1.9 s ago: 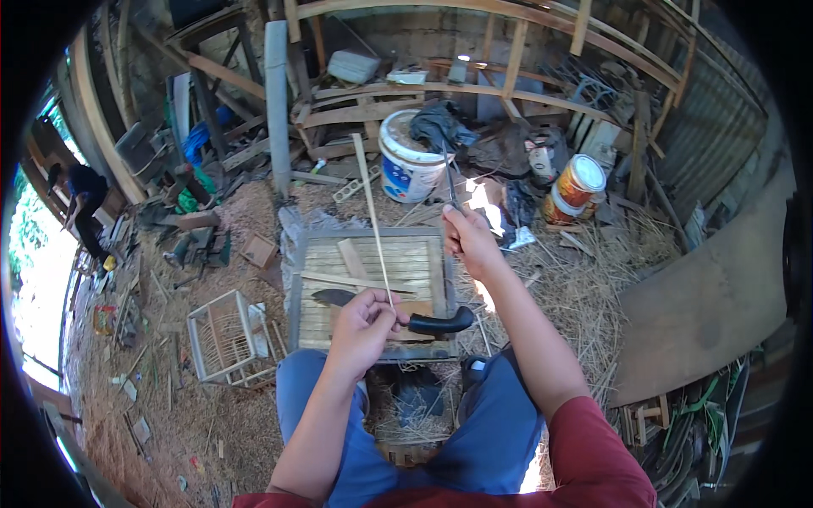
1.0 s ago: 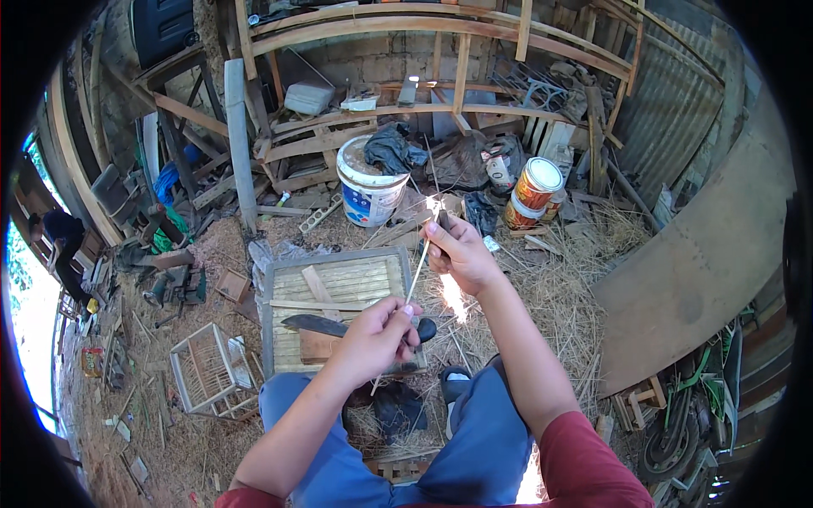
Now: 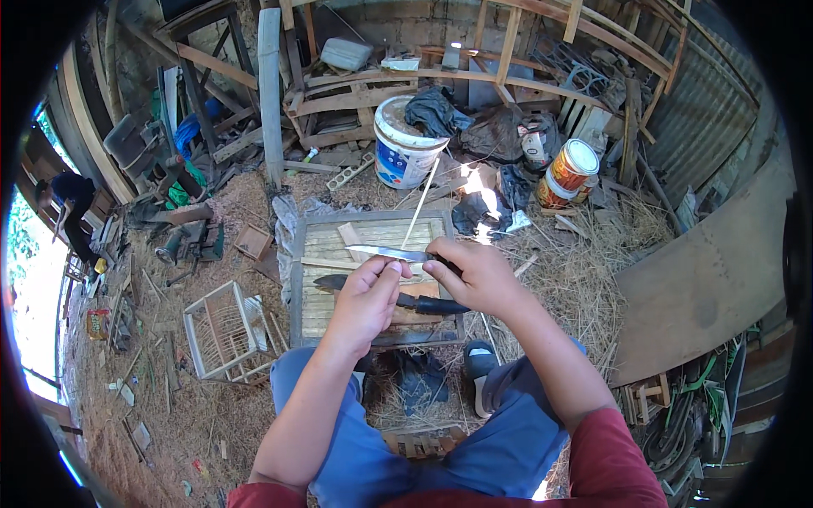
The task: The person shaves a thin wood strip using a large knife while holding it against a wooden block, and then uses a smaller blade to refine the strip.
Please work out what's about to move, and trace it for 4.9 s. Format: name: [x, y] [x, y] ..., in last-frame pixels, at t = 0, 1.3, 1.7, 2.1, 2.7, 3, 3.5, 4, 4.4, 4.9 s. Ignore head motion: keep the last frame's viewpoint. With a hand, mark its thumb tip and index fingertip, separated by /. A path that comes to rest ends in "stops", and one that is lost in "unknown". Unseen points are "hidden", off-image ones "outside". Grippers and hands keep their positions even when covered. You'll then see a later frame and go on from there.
thin pale wood strip: [403, 246] [421, 276] [415, 279] [412, 281] [446, 297] [449, 290] [436, 296] [425, 288] stops
small knife with dark handle: [417, 257] [468, 210] [465, 231] [504, 200] [493, 205] [498, 203] [501, 205] [447, 260] [453, 243] [483, 198]
left hand: [398, 263]/[408, 274] [418, 279]/[426, 291] [413, 284]/[419, 295] [411, 287]/[418, 300] [443, 285]/[455, 299] [452, 282]/[458, 295] [450, 279]/[452, 290] [434, 269]/[443, 284] [433, 269]/[439, 287] [431, 272]/[437, 289]
right hand: [429, 268]/[432, 258] [476, 224]/[483, 226] [468, 240]/[476, 238] [499, 208]/[502, 212] [482, 224]/[477, 237] [485, 223]/[480, 234] [499, 223]/[496, 236] [456, 266]/[471, 266] [459, 255]/[476, 258] [485, 219]/[495, 228]

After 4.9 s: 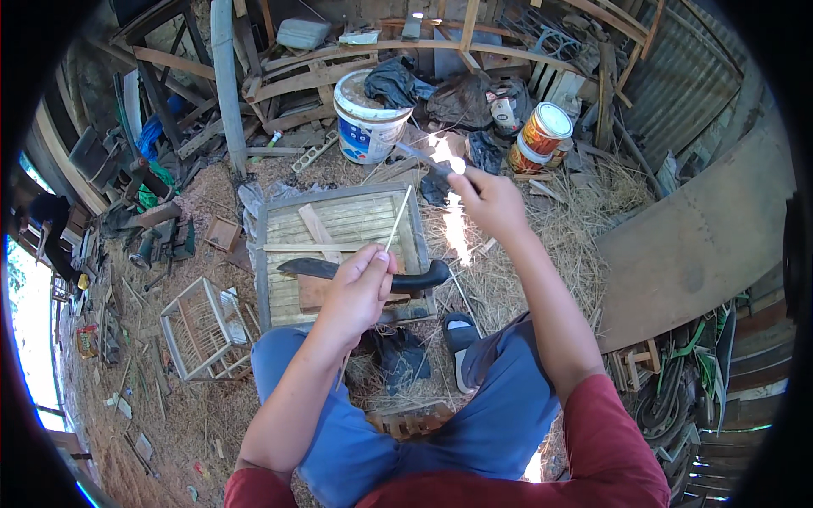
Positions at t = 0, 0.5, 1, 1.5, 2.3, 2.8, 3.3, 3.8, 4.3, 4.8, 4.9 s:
small knife with dark handle: [440, 168] [403, 234] [436, 190] [411, 205] [415, 200] [396, 229] [397, 216] [390, 232] [426, 192] [396, 215] [417, 191]
right hand: [442, 189]/[455, 198] [411, 231]/[435, 232] [430, 198]/[448, 210] [412, 227]/[435, 229] [411, 226]/[433, 229] [405, 231]/[427, 238] [406, 224]/[430, 229] [399, 233]/[424, 235] [426, 202]/[441, 213] [406, 223]/[429, 227] [421, 204]/[438, 212]

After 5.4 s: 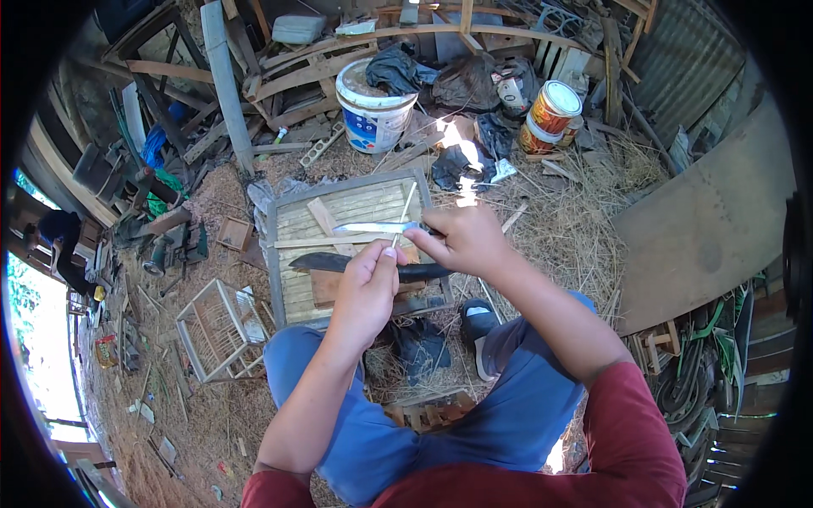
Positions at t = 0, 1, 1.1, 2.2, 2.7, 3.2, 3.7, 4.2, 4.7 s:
small knife with dark handle: [404, 229] [415, 209] [411, 219] [410, 221] [408, 235] [429, 194] [415, 204] [448, 165] [399, 234]
right hand: [410, 228]/[437, 228] [422, 216]/[441, 221] [420, 219]/[439, 223] [419, 217]/[443, 226] [414, 232]/[443, 235] [434, 195]/[450, 209] [412, 228]/[442, 230] [442, 179]/[462, 198] [406, 229]/[436, 232]

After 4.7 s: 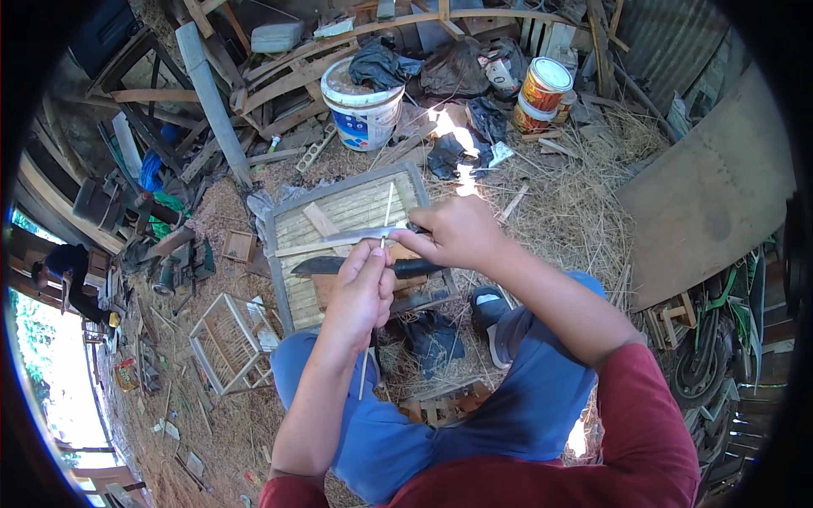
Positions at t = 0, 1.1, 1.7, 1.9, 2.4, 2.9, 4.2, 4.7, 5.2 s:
small knife with dark handle: [391, 232] [398, 209] [394, 226] [393, 230] [410, 190] [402, 202] [400, 214] [398, 204] [426, 154]
right hand: [397, 226]/[430, 226] [400, 223]/[435, 223] [396, 222]/[429, 219] [397, 217]/[430, 217] [413, 196]/[443, 208] [404, 215]/[437, 217] [401, 223]/[432, 226] [397, 219]/[429, 220] [421, 169]/[439, 187]

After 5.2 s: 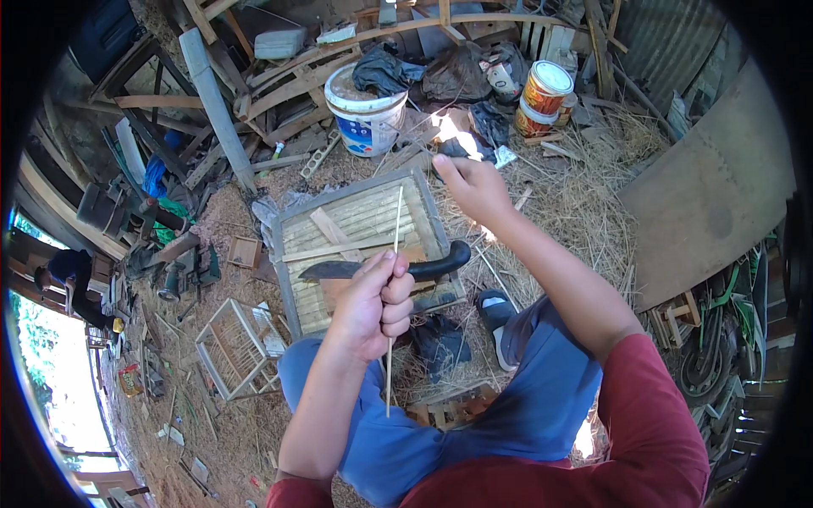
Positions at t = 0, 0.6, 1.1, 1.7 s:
small knife with dark handle: [433, 157] [408, 209] [430, 173] [404, 216]
left hand: [390, 249]/[395, 269] [392, 253]/[399, 263] [392, 247]/[398, 265] [393, 246]/[405, 255]
right hand: [429, 172]/[446, 190] [409, 228]/[443, 227] [433, 179]/[449, 200] [409, 223]/[441, 222]

